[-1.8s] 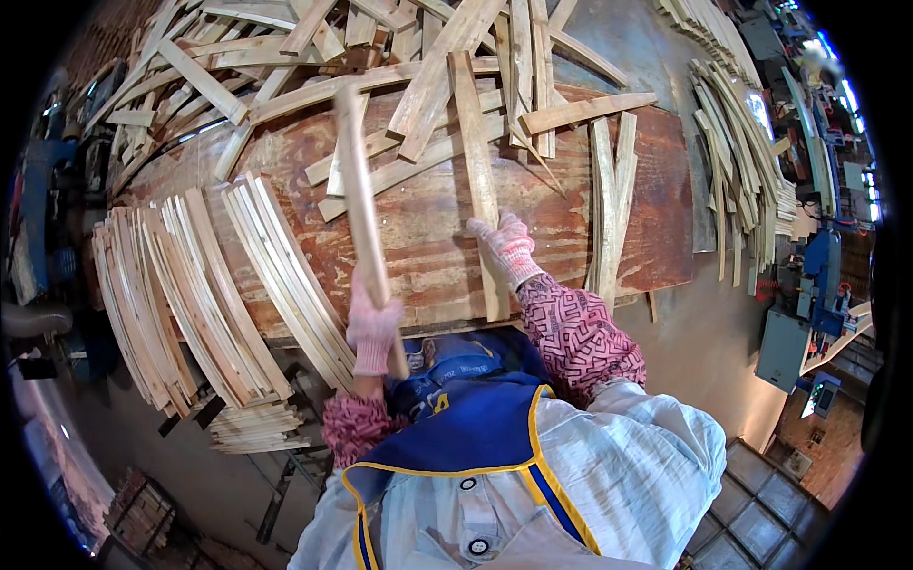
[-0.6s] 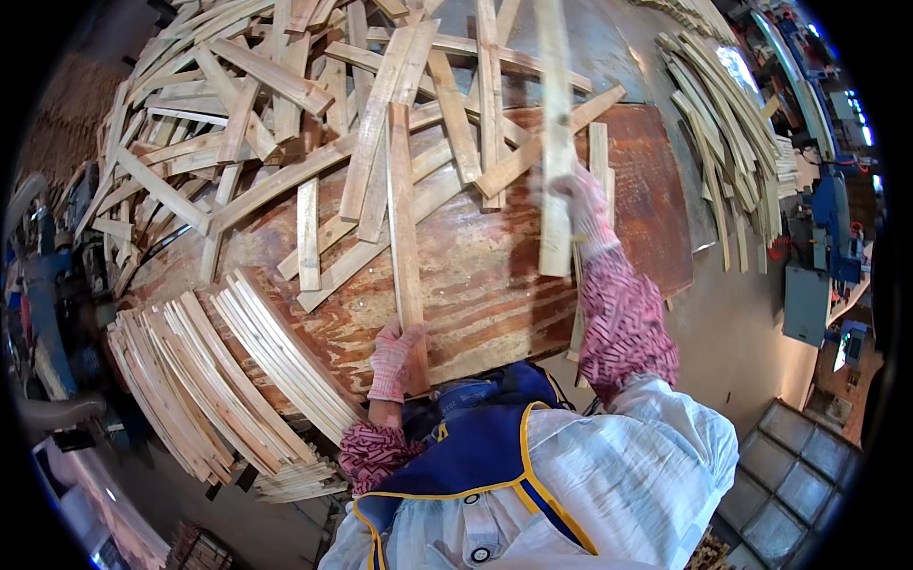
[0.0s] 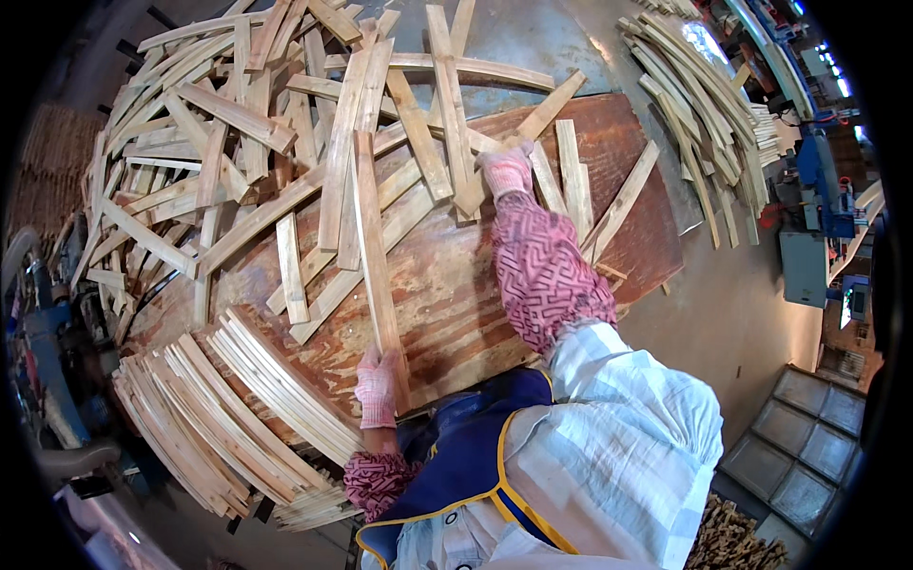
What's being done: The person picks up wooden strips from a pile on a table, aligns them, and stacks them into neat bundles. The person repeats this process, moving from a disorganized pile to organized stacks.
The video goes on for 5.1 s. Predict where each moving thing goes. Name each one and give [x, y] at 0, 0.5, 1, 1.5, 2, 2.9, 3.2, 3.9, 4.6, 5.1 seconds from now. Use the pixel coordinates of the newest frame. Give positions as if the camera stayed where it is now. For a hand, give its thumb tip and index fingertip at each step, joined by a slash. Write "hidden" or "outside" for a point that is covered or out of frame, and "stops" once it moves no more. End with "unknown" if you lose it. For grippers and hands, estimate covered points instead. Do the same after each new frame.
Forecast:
tan wooden strip: [378, 268] [392, 260] [398, 251] [253, 301] [326, 505] hidden hidden hidden hidden hidden
tan wooden strip: [525, 135] [441, 227] [421, 256] hidden hidden [377, 358] [362, 375] [369, 378] hidden hidden
pale wooden strip: [341, 145] [341, 145] [341, 145] [341, 145] [341, 145] [341, 145] [331, 148] [430, 307] [438, 315] [290, 428]
pale wooden strip: [364, 150] [364, 150] [364, 150] [364, 150] [364, 150] [364, 150] [351, 133] [448, 274] [457, 287] [356, 361]
left hand: [394, 349]/[393, 341] [404, 343]/[409, 328] [430, 338]/[425, 313] [373, 419]/[339, 408] [348, 484]/[354, 489] [322, 526]/[316, 535] [411, 402]/[359, 398] [370, 381]/[331, 382] [418, 389]/[378, 375] [335, 450]/[351, 432]
right hand: [482, 157]/[526, 146] [438, 299]/[460, 264] [427, 311]/[429, 277] [372, 336]/[369, 302] [359, 293]/[360, 264] [380, 255]/[390, 220] [328, 205]/[368, 162] [489, 314]/[444, 308] [474, 331]/[453, 319] [409, 414]/[403, 388]

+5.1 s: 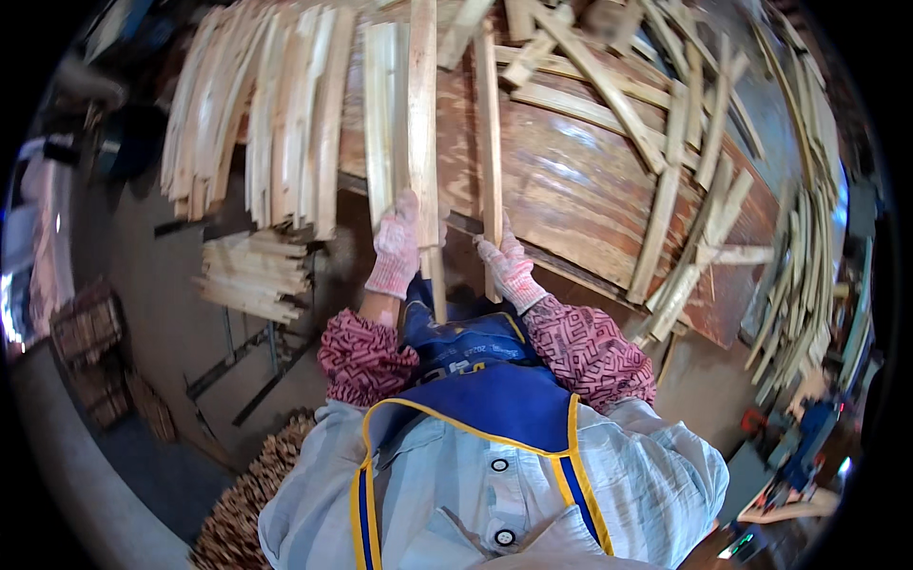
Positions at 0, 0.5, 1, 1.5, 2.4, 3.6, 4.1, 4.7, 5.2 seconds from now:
pale wooden strip: [422, 121] [401, 118] [436, 119] [270, 188] [253, 310] hidden hidden hidden hidden
pale wooden strip: [489, 157] [437, 145] hidden hidden hidden hidden hidden hidden hidden
curved wooden strip: [605, 85] [605, 85] [575, 72] [538, 138] [578, 119] [460, 131] [429, 147] hidden hidden
yellowish wooden strip: hidden hidden hidden hidden hidden [667, 141] [597, 167] [443, 147] hidden
wide curved wooden strip: hidden hidden hidden hidden hidden [613, 122] [613, 122] [613, 122] [610, 86]
left hand: [411, 196]/[432, 201] [366, 199]/[418, 199] [393, 187]/[451, 191] [361, 278]/[349, 271] [301, 310]/[295, 318] [449, 198]/[438, 168] [438, 186]/[413, 144] [460, 200]/[415, 152] [471, 108]/[465, 71]
right hand: [481, 244]/[493, 220] [485, 163]/[502, 148] [605, 163]/[622, 151] [530, 227]/[554, 202] [574, 190]/[595, 187] [641, 194]/[675, 184] [594, 169]/[584, 166] [502, 121]/[511, 102] [595, 93]/[589, 66]

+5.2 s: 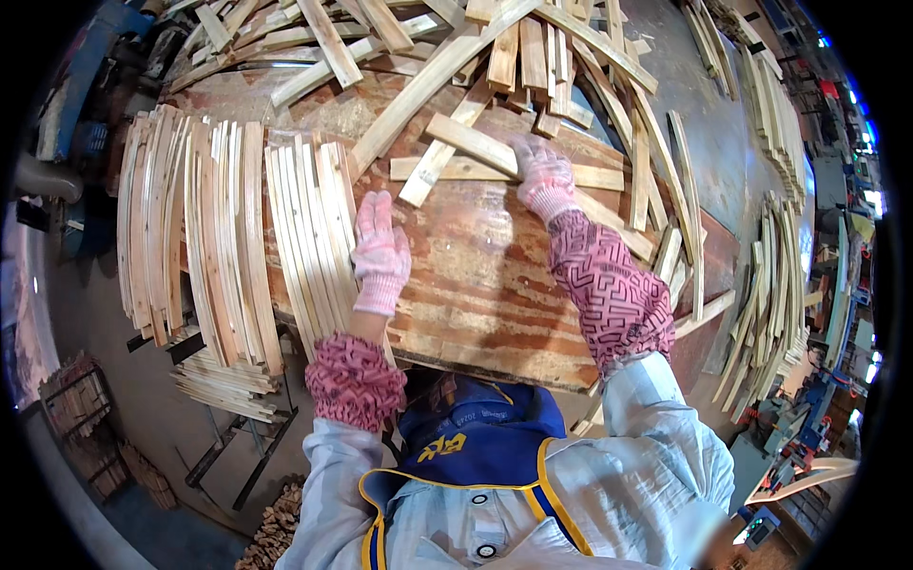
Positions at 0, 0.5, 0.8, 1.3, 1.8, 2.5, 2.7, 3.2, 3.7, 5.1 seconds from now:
wide curved wooden strip: [539, 180] [565, 248] [669, 125] [502, 230] [505, 257] [494, 262] [515, 239] [455, 282] stops
long pale wooden strip: [499, 171] [522, 269] [636, 150] [522, 215] [517, 282] [512, 281] [554, 268] [558, 265] [375, 263] hidden
long pale wooden strip: [432, 78] [484, 93] [456, 136] [402, 239] [418, 246] [374, 267] [364, 275] hidden hidden hidden
reddish wooden strip: hidden hidden [533, 111] [431, 265] [390, 308] [390, 308] [390, 308] [390, 308] [390, 308] [265, 300]
left hand: [390, 232]/[376, 195] [423, 159]/[401, 123] [457, 238]/[472, 216] [415, 344]/[437, 308] [427, 313]/[398, 288] [387, 305]/[357, 278] [378, 310]/[353, 287] [399, 353]/[390, 325] [394, 363]/[361, 331] [302, 259]/[304, 229]
right hand: [524, 185]/[516, 152] [564, 273]/[564, 231] [630, 185]/[624, 161] [525, 203]/[497, 195] [531, 218]/[504, 214] [520, 214]/[502, 213] [549, 214]/[561, 216] [543, 183]/[554, 185] [372, 225]/[395, 214] [425, 226]/[412, 193]

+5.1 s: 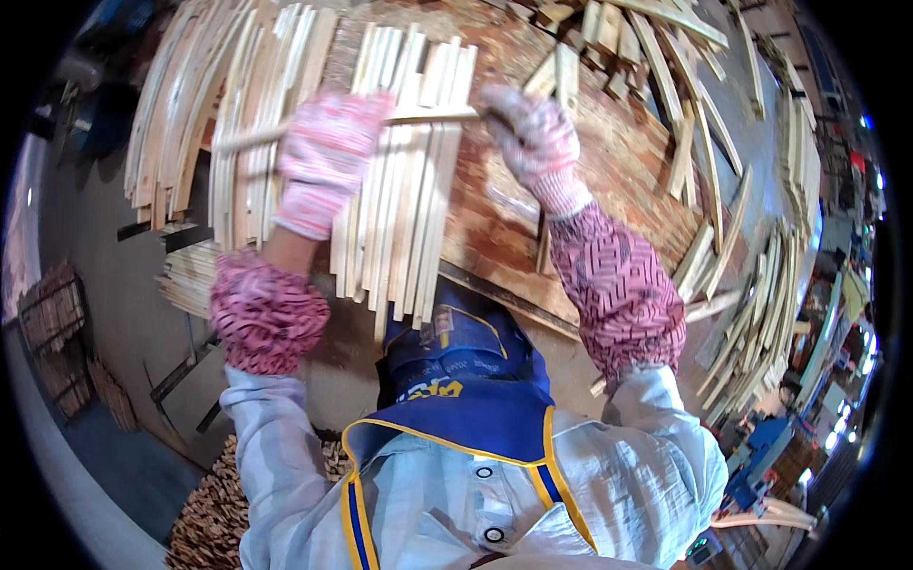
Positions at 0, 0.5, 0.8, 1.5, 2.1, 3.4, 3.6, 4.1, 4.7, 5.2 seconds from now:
wide curved wooden strip: [565, 88] [550, 157] [550, 149] outside outside outside outside outside outside [629, 171]
reddish wooden strip: [349, 124] [305, 119] [298, 112] [334, 132] [214, 356] hidden hidden hidden hidden hidden
flat wooden strip: [542, 74] [542, 74] [542, 74] [534, 73] [558, 150] [550, 181] [514, 181] [450, 128] hidden hidden
wide pale wooden strip: hidden hidden hidden hidden hidden hidden hidden outside [547, 75] [512, 72]
left hand: [359, 132]/[374, 98] [297, 173]/[274, 149] [291, 176]/[279, 145] [305, 238]/[268, 203] [261, 347]/[249, 363] [243, 335]/[223, 327] [445, 263]/[438, 236] [443, 232]/[419, 192] [548, 143]/[544, 130] [504, 162]/[503, 145]
right hand: [496, 125]/[493, 90] [555, 222]/[575, 211] [529, 226]/[562, 210] [499, 89]/[535, 90] [558, 221]/[575, 214] [536, 261]/[530, 256] [492, 272]/[478, 267] [632, 55]/[657, 31] outside [662, 157]/[658, 139]

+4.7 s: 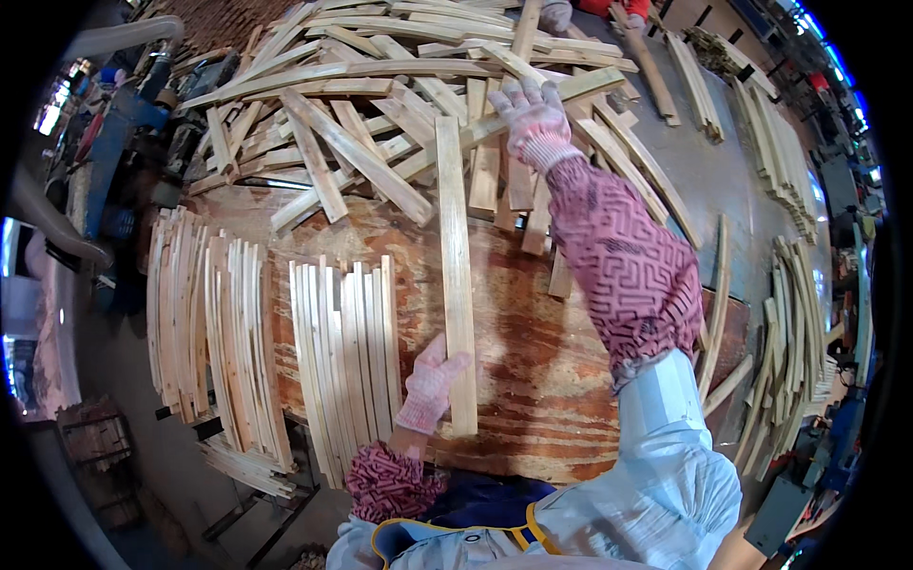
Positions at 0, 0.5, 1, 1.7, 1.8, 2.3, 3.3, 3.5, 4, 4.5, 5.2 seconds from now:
wide curved wooden strip: [502, 123] [575, 329] [570, 310] [415, 211] [399, 315] [373, 357] [341, 372] [337, 353] hidden hidden hidden
wide pale wooden strip: [456, 274] [414, 295] [439, 365] [361, 366] [277, 376] [269, 497] [258, 479] [268, 485] [226, 406] [302, 353] hidden
left hand: [466, 352]/[467, 332] [424, 389]/[424, 367] [439, 432]/[441, 413] [380, 435]/[372, 412] [335, 442]/[312, 426] [282, 502]/[277, 502] [277, 479]/[280, 474] [285, 494]/[286, 492] [318, 491]/[304, 477] [311, 389]/[289, 383] [334, 382]/[301, 371]
right hand: [517, 127]/[500, 95] [609, 298]/[601, 278] [559, 377]/[593, 352] [499, 309]/[497, 287] [461, 286]/[444, 275] [358, 321]/[356, 324] [320, 334]/[305, 323] [310, 310]/[300, 300] [293, 472]/[290, 411] [663, 385]/[697, 363] [374, 260]/[393, 219]

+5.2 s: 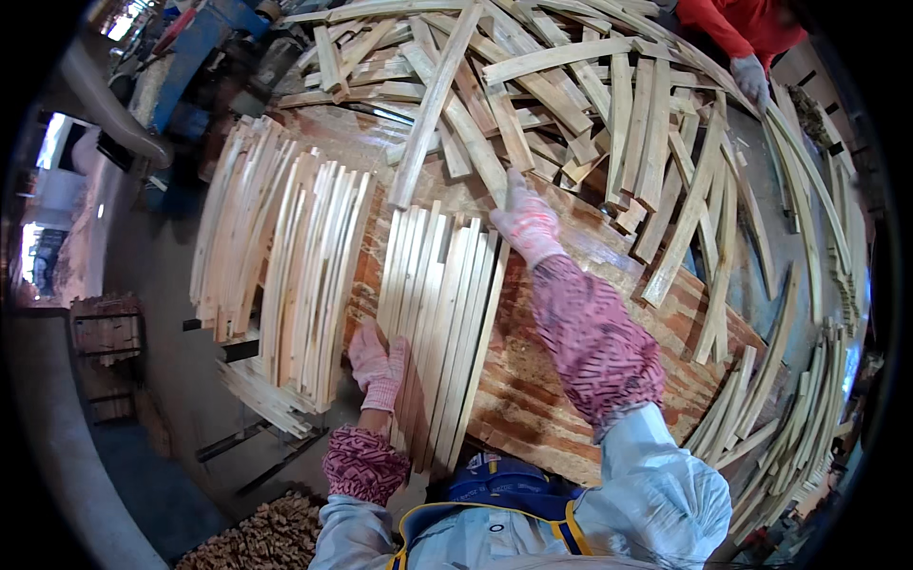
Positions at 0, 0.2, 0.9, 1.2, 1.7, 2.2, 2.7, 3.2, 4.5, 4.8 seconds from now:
curved wooden strip: [462, 125] [508, 203] hidden hidden hidden hidden hidden hidden hidden hidden
long whitish wooden strip: [435, 103] [460, 147] hidden hidden hidden hidden hidden hidden hidden hidden
pale wooden strip: hidden hidden [426, 107] [465, 251] [354, 283] [347, 290] hidden hidden hidden hidden
yellowish wooden strip: hidden hidden [466, 153] [490, 157] [550, 315] [491, 347] [492, 323] hidden hidden hidden
wide tan wooden strip: hidden hidden hidden hidden hidden [509, 151] [528, 258] [511, 293] [505, 331] [505, 331]
pair of pale wooden strips: hidden hidden hidden hidden hidden hidden [557, 76] [640, 115] [596, 333] [577, 340]
long tan wooden strip: hidden hidden hidden hidden hidden hidden hidden [674, 124] [639, 329] [599, 329]
left hand: [400, 337]/[366, 317] [449, 288]/[450, 269] [485, 293]/[506, 285] [478, 316]/[483, 293] [355, 367]/[346, 352] [348, 350]/[326, 324] [504, 353]/[500, 335] [499, 401]/[489, 369] [559, 387]/[588, 379] [552, 435]/[546, 373]
right hand: [488, 221]/[513, 185] [517, 291]/[538, 237] [443, 194]/[449, 167] [514, 198]/[504, 172] [553, 378]/[582, 337] [492, 384]/[500, 346] [531, 311]/[537, 286] [599, 196]/[645, 166] [633, 412]/[607, 388] [546, 444]/[560, 408]

